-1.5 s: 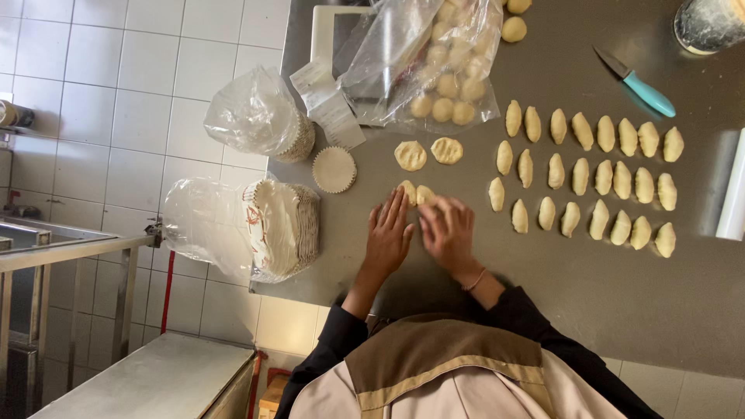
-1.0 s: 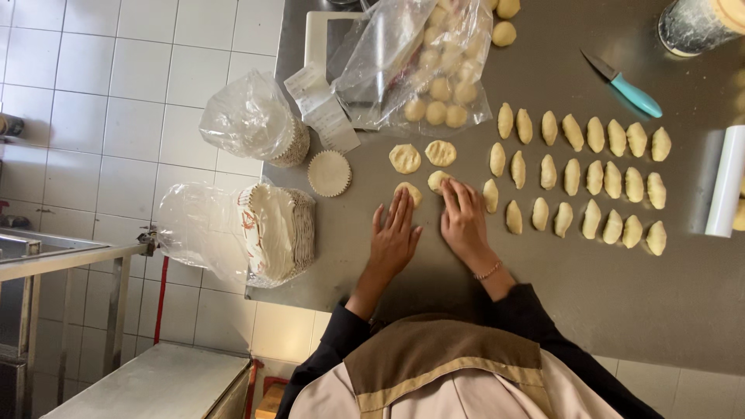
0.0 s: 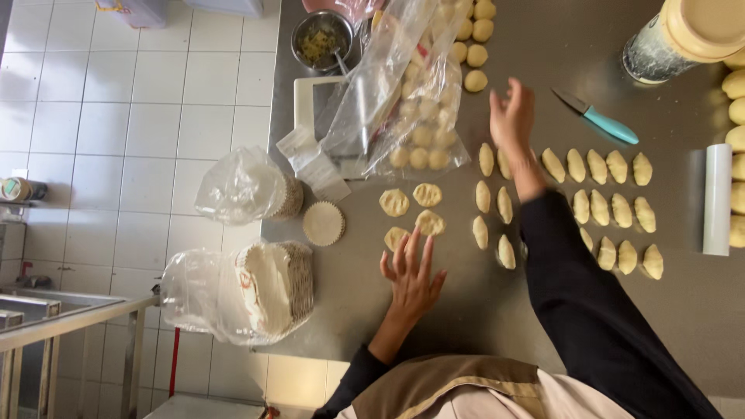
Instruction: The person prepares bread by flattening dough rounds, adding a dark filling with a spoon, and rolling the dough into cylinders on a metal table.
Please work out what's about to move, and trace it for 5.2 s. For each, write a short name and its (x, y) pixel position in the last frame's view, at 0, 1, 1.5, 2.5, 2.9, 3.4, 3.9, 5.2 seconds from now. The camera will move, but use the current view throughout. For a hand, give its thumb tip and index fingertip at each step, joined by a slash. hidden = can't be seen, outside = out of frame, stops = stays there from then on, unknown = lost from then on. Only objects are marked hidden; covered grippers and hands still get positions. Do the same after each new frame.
dough round: hidden (414, 257) (403, 266) (419, 284) (416, 247) stops
dough round: hidden (442, 278) (445, 270) (458, 253) stops
dough round: hidden hidden hidden (522, 39) (435, 288) (425, 285) (432, 288) (420, 287)
dough round: hidden hidden hidden (513, 64) (456, 296) (458, 298) (480, 287) (465, 279)
left hand: (445, 268)/(429, 238) (437, 298)/(418, 264) (447, 308)/(425, 272) (431, 292)/(426, 272) (414, 303)/(409, 286) (443, 328)/(435, 294) (445, 326)/(439, 297) (475, 326)/(459, 289)
right hand: (492, 93)/(510, 80) (441, 279)/(442, 262) (444, 285)/(446, 261) (518, 43)/(532, 36) (446, 309)/(439, 301) (461, 305)/(458, 290) (490, 288)/(489, 279) (482, 309)/(475, 284)

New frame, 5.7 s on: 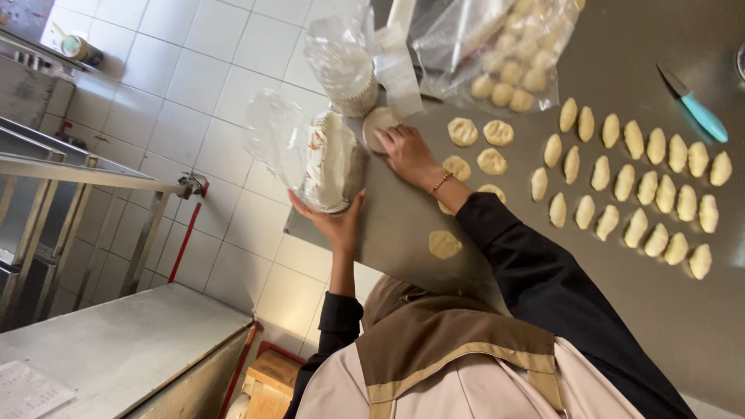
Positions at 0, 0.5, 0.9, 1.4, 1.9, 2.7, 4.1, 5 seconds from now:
small stack of round paper liners: (381, 129) outside hidden hidden hidden hidden hidden hidden
bag of round paper liners: (345, 68) (345, 68) (348, 86) (356, 73) (612, 23) outside stops
bag of oval paper liners: (321, 159) (323, 141) (323, 141) (334, 156) (353, 156) outside stops
clear plastic sheet: (495, 52) (495, 52) (495, 52) (495, 52) (495, 52) (495, 52) (495, 52) (479, 12)
dough round: hidden hidden hidden hidden hidden hidden outside (453, 134)
dough round: hidden hidden hidden hidden hidden hidden outside (459, 151)
left hand: (361, 194)/(288, 195) (310, 48)/(291, 43) (324, 63)/(329, 76) (361, 205)/(319, 160) (386, 188)/(355, 174) (673, 26)/outside (544, 85)/(556, 20) (568, 50)/outside
right hand: (386, 159)/(382, 135) outside (347, 81)/(343, 78) (345, 125)/(343, 89) (601, 26)/outside outside outside (436, 218)/(453, 183)

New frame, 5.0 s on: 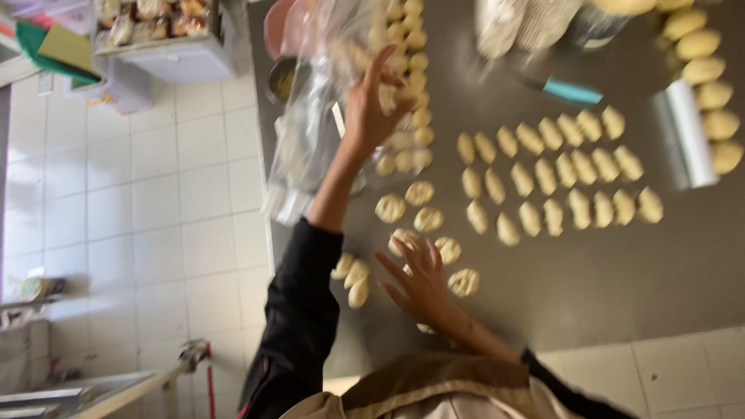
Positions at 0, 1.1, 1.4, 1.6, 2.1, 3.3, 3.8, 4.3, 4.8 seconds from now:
white paper receipt: (285, 204) (305, 188) (300, 185) (295, 189) (278, 204) hidden hidden hidden hidden
clear plastic sheet: (332, 99) (342, 121) (342, 121) (342, 121) (328, 101) (328, 109) stops
dough round: (342, 265) (342, 265) (315, 243) (329, 245) (341, 237) (341, 237) (277, 222) (324, 199) (317, 197)
dough round: (356, 272) (356, 272) (336, 248) (352, 242) (352, 242) (352, 242) (341, 239) stops
left hand: (407, 104)/(391, 58) (307, 200)/(306, 194) (329, 241)/(323, 230) (338, 248)/(325, 231) (281, 211)/(265, 209) (311, 195)/(301, 184) (276, 225)/(269, 220) (323, 217)/(313, 199) (315, 225)/(312, 207)
right hand: (385, 285)/(380, 251) (394, 241)/(394, 228) (341, 223)/(346, 211) (323, 197)/(335, 180) (309, 173)/(291, 139) (332, 192)/(335, 186) (333, 259)/(329, 235) (335, 218)/(328, 201) (349, 228)/(353, 214)

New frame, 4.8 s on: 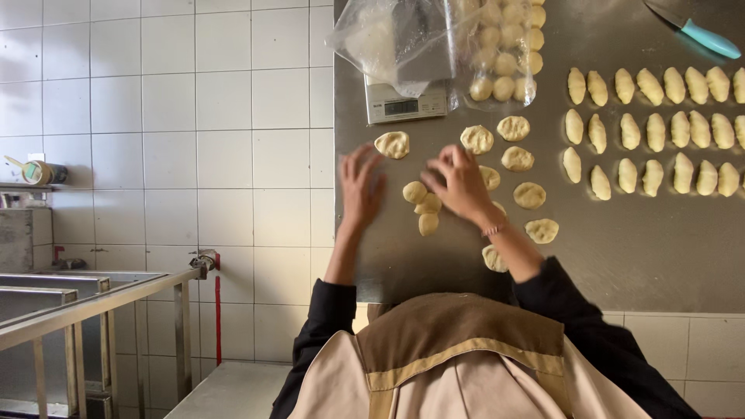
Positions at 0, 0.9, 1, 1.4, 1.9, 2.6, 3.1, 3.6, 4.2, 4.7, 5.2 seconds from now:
dough round: (414, 192) (430, 140) (428, 143) (440, 144) stops
dough round: (430, 205) (430, 205) (430, 205) (430, 205) (389, 177) (410, 186) stops
dough round: (428, 223) (428, 223) (428, 223) (428, 223) (453, 157) (439, 172) (428, 177) (478, 181) stops
left hand: (388, 175)/(388, 155) (434, 161)/(435, 147) (431, 165)/(429, 143) (415, 191)/(408, 175) (390, 187)/(386, 181) (399, 193)/(389, 167) (432, 213)/(432, 181) (418, 211)/(399, 189) (540, 196)/(532, 179) (684, 121)/(683, 60) outside
right hand: (422, 183)/(427, 169) (448, 164)/(441, 144) (451, 166)/(441, 148) (447, 187)/(448, 172) (454, 168)/(456, 163) (438, 190)/(447, 170) (430, 213)/(437, 180) (698, 48)/(734, 25) outside outside outside

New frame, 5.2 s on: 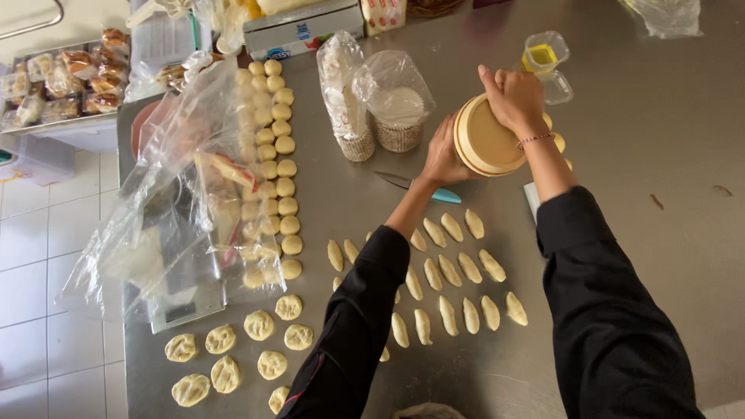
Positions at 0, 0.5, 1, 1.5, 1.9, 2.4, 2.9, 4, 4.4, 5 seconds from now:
pink measuring spoon: hidden hidden outside outside (428, 398) outside outside outside outside (165, 317)
plastic filling tub: (477, 145) outside (416, 404) (445, 400) (448, 384) (452, 379) (411, 381) (428, 395) (431, 380) (431, 380)
beige tub lid: (495, 134) (457, 410) outside (559, 338) stops
left hand: (489, 172)/(465, 109) outside/(420, 368) outside/(395, 376) outside/(379, 384) outside/(400, 378) (463, 418)/(404, 362) outside/(368, 381) outside/(365, 408) (248, 365)/(224, 345) (230, 338)/(212, 312)
right hand: (480, 72)/(499, 100) (420, 351)/(458, 367) outside/(466, 413) (492, 369)/(504, 370) (469, 373)/(471, 368) (477, 389)/(491, 383) outside (469, 410)/(464, 397) (348, 387)/(347, 385) (235, 291)/(238, 292)

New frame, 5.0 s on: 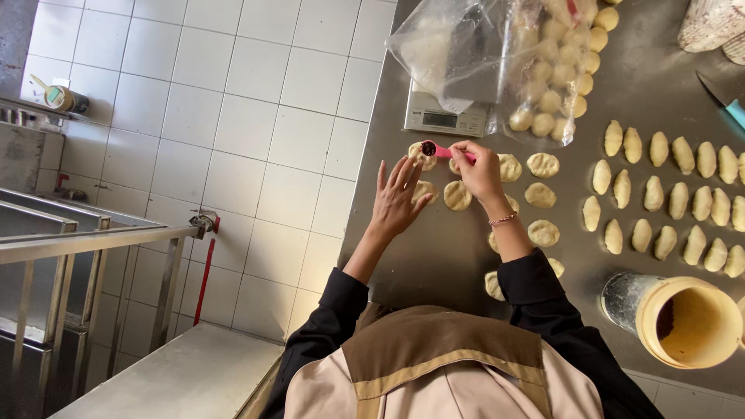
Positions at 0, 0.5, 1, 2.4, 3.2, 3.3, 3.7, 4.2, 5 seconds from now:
pink measuring spoon: (443, 151) (450, 146) (438, 189) outside (514, 146) (505, 149) (500, 151) (501, 150) (646, 224)
dough round: (458, 196) (458, 196) (458, 196) (458, 196) (458, 196) (458, 196) (458, 196) (457, 189) (443, 188)
left hand: (432, 195)/(419, 161) (435, 217)/(421, 183) (435, 234)/(420, 198) (500, 216)/(499, 182) (473, 174)/(451, 137) (470, 182)/(457, 150) (463, 210)/(457, 184) (467, 235)/(457, 202) (483, 241)/(475, 208)
right hand: (454, 149)/(451, 150) (459, 147)/(455, 148) (447, 186)/(445, 185) (717, 345)/(712, 335) (514, 151)/(505, 150) (505, 152)/(497, 151) (493, 154)/(488, 152) (500, 153)/(494, 151) (614, 238)/(615, 228)

